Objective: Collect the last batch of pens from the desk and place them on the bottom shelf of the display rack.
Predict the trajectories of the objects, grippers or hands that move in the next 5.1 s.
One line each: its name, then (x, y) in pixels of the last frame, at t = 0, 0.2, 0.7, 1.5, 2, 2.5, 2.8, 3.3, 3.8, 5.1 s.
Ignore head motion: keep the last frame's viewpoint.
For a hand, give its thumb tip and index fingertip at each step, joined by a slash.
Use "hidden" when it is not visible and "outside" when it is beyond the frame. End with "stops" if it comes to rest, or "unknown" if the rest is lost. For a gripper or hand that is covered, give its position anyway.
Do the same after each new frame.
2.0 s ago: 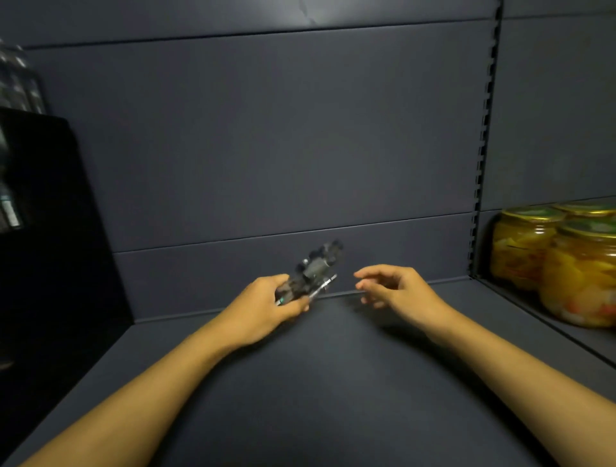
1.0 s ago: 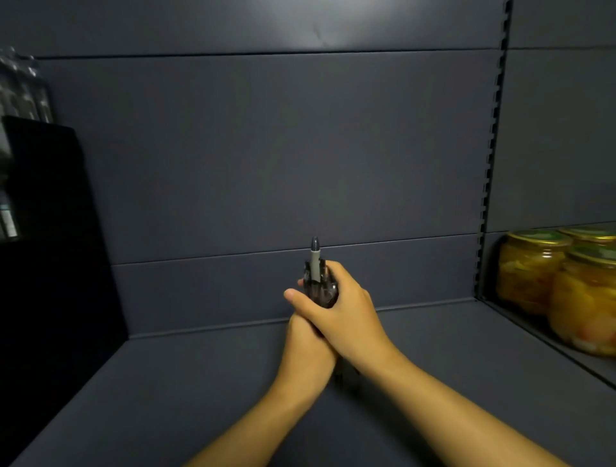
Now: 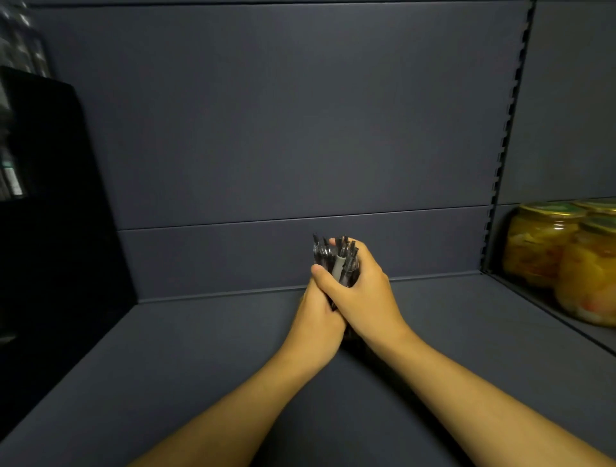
bunch of grey pens: (337, 284) (331, 275) (258, 261) outside outside outside outside outside outside outside
left hand: (341, 288)/(356, 259) (332, 282)/(353, 261) (278, 242)/(288, 233) outside outside outside outside outside outside outside
right hand: (312, 268)/(328, 244) (300, 262)/(323, 232) (283, 228)/(273, 229) outside outside outside outside outside outside outside

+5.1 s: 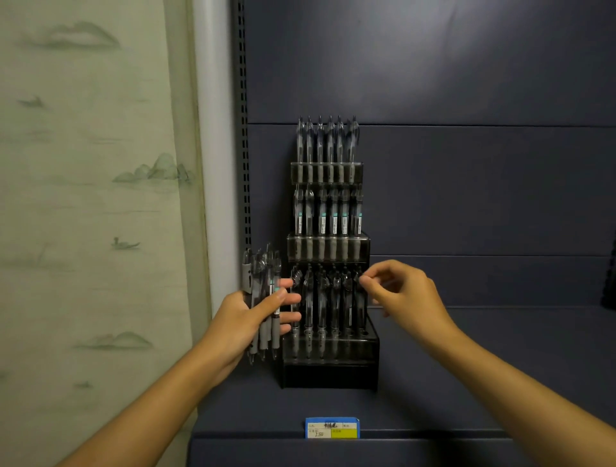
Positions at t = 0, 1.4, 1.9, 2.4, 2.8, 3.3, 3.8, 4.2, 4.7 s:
bunch of grey pens: (263, 303) (217, 321) (212, 322) (256, 318) (252, 320) (203, 330) (201, 335) (220, 335) (242, 333)
grey retractable pen: hidden (307, 287) (293, 310) stops
grey retractable pen: hidden hidden hidden hidden (290, 292) (324, 279) (306, 303) (307, 307) (307, 310)
left hand: (282, 289)/(291, 278) (242, 306)/(250, 294) (235, 307)/(245, 296) (282, 303)/(294, 295) (281, 306)/(291, 294) (229, 314)/(240, 305) (228, 316)/(240, 309) (248, 320)/(259, 311) (270, 320)/(281, 312)
right hand: (362, 277)/(363, 278) (310, 259)/(309, 253) (287, 300)/(301, 299) (264, 280)/(267, 282) (291, 259)/(292, 268) (322, 252)/(326, 252) (304, 292)/(307, 288) (300, 291)/(311, 294) (294, 309)/(311, 303)

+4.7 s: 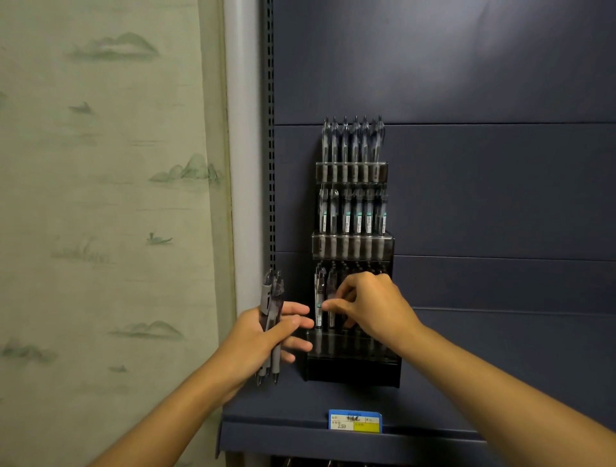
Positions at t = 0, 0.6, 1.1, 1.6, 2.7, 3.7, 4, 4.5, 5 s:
bunch of grey pens: (270, 325) (307, 319) (277, 318) (268, 323) (300, 329) (258, 321) (258, 324) (269, 321) (305, 326)
grey retractable pen: hidden (318, 305) (361, 264) (349, 295) hidden (346, 307) stops
grey retractable pen: hidden hidden hidden hidden (313, 331) (368, 286) (362, 301) (360, 308) (360, 308)
left hand: (296, 314)/(307, 307) (336, 314)/(342, 316) (292, 296)/(309, 296) (283, 300)/(301, 298) (322, 311)/(337, 310) (276, 297)/(292, 295) (276, 299)/(293, 297) (289, 297)/(306, 295) (331, 307)/(348, 305)
right hand: (319, 305)/(335, 300) (314, 283)/(327, 283) (362, 242)/(374, 232) (348, 278)/(356, 268) (308, 297)/(312, 299) (370, 259)/(368, 260) (360, 282)/(359, 279) (359, 274)/(371, 285) (311, 290)/(306, 282)

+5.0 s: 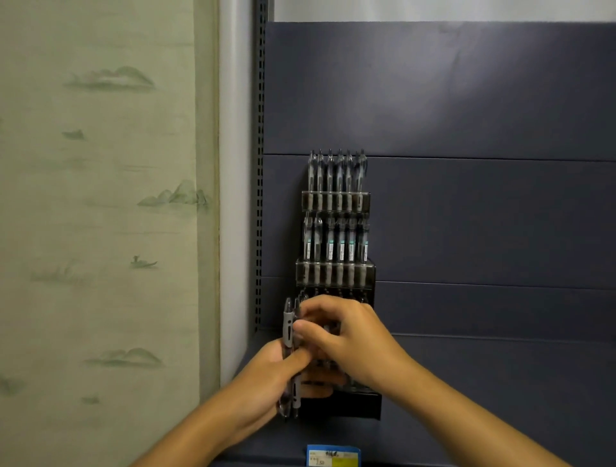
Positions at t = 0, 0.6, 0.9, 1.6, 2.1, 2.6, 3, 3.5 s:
grey retractable pen: (299, 351) (367, 308) (360, 329) hidden hidden (358, 340) stops
grey retractable pen: hidden (236, 347) (241, 343) (253, 298) (289, 291) (374, 295) (383, 312) (374, 326)
left hand: (315, 337)/(332, 334) (260, 324)/(278, 323) (264, 320)/(283, 321) (276, 275)/(297, 275) (318, 279)/(332, 274) (272, 290)/(285, 284) (270, 309)/(282, 300) (260, 324)/(273, 314)
right hand: (295, 320)/(291, 311) (372, 274)/(372, 272) (357, 296)/(360, 294) (318, 307)/(328, 313) (306, 335)/(311, 333) (383, 275)/(382, 271) (385, 287)/(385, 283) (374, 301)/(376, 296)

